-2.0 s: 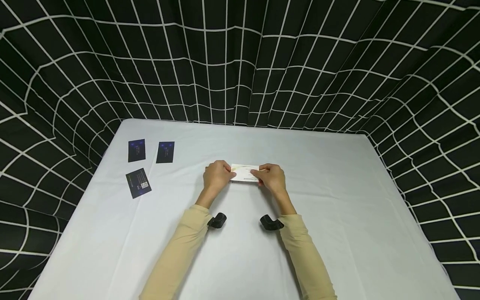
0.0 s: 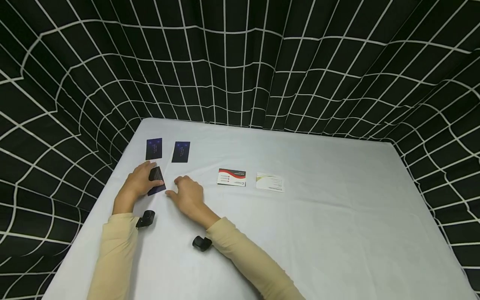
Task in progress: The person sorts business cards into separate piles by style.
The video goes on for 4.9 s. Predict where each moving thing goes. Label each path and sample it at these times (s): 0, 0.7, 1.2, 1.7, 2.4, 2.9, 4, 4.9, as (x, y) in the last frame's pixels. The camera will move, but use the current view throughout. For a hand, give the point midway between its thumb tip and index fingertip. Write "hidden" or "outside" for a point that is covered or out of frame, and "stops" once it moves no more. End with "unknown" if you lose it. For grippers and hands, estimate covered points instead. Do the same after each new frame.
dark business card with QR code: (156, 180) (158, 190) (190, 189) (252, 184) (300, 188) (306, 187) stops
left hand: (164, 172) (161, 181) (185, 180) (245, 177) (293, 180) (301, 185) (286, 167) (180, 159)
right hand: (175, 188) (168, 190) (204, 184) (265, 182) (313, 186) (321, 186) (313, 185) (185, 149)

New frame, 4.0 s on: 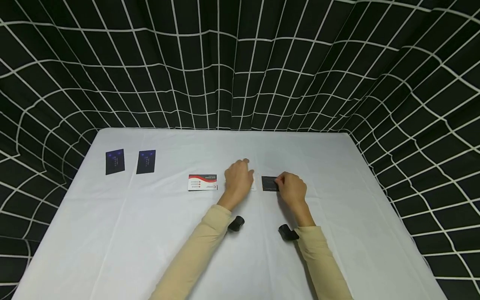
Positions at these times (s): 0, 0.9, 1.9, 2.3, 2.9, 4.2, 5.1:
dark blue patterned business card: (146, 162) (144, 159) (166, 156) (208, 160) (262, 176) (278, 183) (276, 185)
left hand: (254, 165) (144, 168) (159, 157) (201, 160) (256, 173) (270, 182) (172, 164)
right hand: (281, 180) (149, 157) (183, 152) (224, 158) (279, 177) (292, 183) (234, 165)

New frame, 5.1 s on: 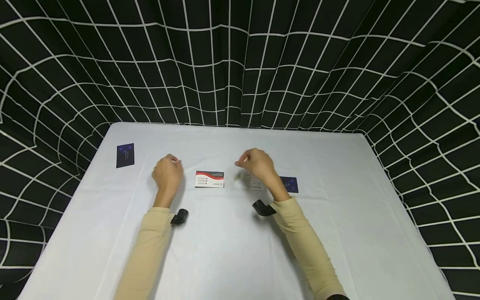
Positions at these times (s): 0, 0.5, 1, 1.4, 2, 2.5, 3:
dark blue patterned business card: (125, 155) (125, 155) (125, 153) (126, 154) (130, 155) (153, 151) (204, 154)
left hand: (180, 161) (129, 164) (126, 164) (128, 164) (128, 163) (147, 150) (197, 151)
right hand: (242, 164) (160, 161) (132, 154) (134, 151) (141, 149) (168, 147) (219, 154)

